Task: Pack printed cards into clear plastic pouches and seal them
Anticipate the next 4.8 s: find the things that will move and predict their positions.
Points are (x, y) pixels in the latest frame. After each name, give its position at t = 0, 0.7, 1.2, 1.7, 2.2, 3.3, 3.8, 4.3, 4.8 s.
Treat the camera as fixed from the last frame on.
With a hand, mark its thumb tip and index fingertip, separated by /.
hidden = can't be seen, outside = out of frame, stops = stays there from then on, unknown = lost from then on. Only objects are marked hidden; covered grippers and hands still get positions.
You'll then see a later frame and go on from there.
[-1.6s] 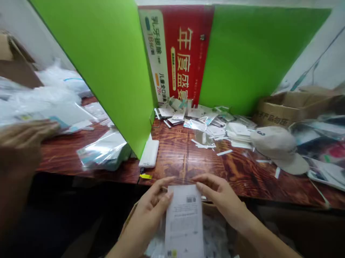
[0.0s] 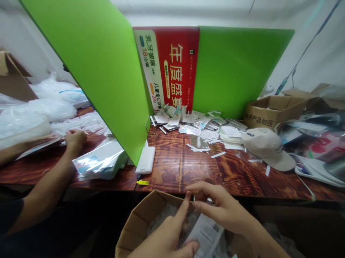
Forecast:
clear pouch with printed card: (202, 124) (202, 124) (198, 122) (191, 132) (173, 182) (175, 206) (181, 204) (189, 212) (181, 208)
left hand: (197, 240)/(189, 192) (156, 191)/(173, 189) unknown
right hand: (193, 205)/(185, 190) (209, 142)/(206, 143) (199, 120)/(199, 121) (201, 149)/(195, 141) (191, 221)/(179, 202) (184, 203)/(173, 198) (187, 187)/(181, 182) (195, 173)/(189, 174) (186, 192)/(179, 184)

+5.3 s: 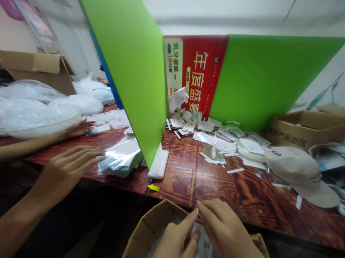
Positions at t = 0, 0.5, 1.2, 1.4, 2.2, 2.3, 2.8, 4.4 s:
clear pouch with printed card: (202, 238) (205, 245) outside outside (178, 224) (179, 226) (172, 223) (191, 248)
left hand: (197, 233)/(200, 208) (200, 231)/(205, 207) (201, 242)/(208, 224) (202, 238)/(207, 218) (171, 197)/(166, 195) (173, 199)/(168, 197) (167, 194)/(163, 192) (177, 220)/(178, 223)
right hand: (206, 215)/(196, 206) (212, 218)/(200, 207) (209, 232)/(197, 222) (207, 220)/(198, 224) outside (202, 249)/(200, 255) (212, 252)/(202, 253) (214, 220)/(203, 219)

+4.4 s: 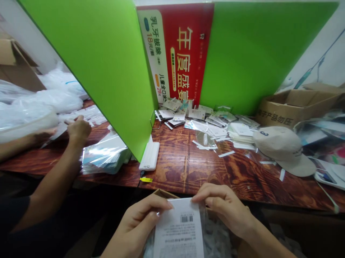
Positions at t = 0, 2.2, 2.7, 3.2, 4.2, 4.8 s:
clear pouch with blue and white card: (196, 125) (196, 125) (196, 125) (202, 130) (187, 163) (180, 147)
right hand: (202, 203)/(191, 205) (225, 189)/(208, 183) (203, 123)/(203, 124) (206, 117)/(204, 119) (207, 143)/(203, 146) (197, 136)/(198, 136)

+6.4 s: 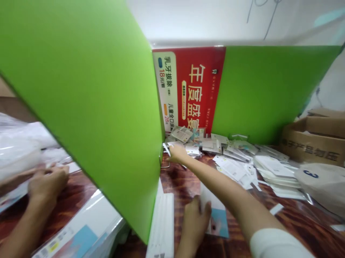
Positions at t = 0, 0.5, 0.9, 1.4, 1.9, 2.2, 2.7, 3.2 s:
clear pouch with blue and white card: (215, 211) (215, 212) (215, 212) (210, 203) (209, 203) (209, 204) (208, 202) (208, 201)
white card packet with dark edge: (169, 148) (188, 156) (201, 162) (213, 172) stops
right hand: (167, 153)/(169, 149) (185, 158)/(186, 155) (202, 168)/(202, 163) (237, 183)/(233, 174) (248, 170)/(248, 165) (227, 156)/(228, 152) (199, 156)/(200, 152) (223, 164)/(224, 160)

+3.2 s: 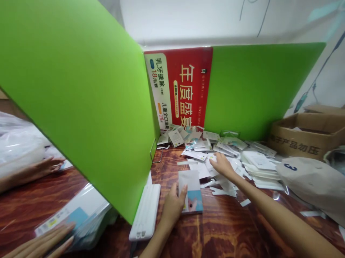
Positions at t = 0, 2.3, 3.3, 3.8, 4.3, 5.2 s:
clear pouch with blue and white card: (190, 191) outside hidden outside (177, 230) (171, 187)
left hand: (186, 185)/(186, 189) outside/(190, 256) unknown
right hand: (209, 159)/(211, 155) outside unknown

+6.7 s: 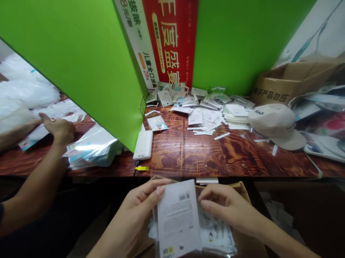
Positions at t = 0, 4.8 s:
left hand: (168, 187)/(172, 184) (179, 181)/(192, 164)
right hand: (200, 204)/(197, 204) (209, 209)/(196, 200)

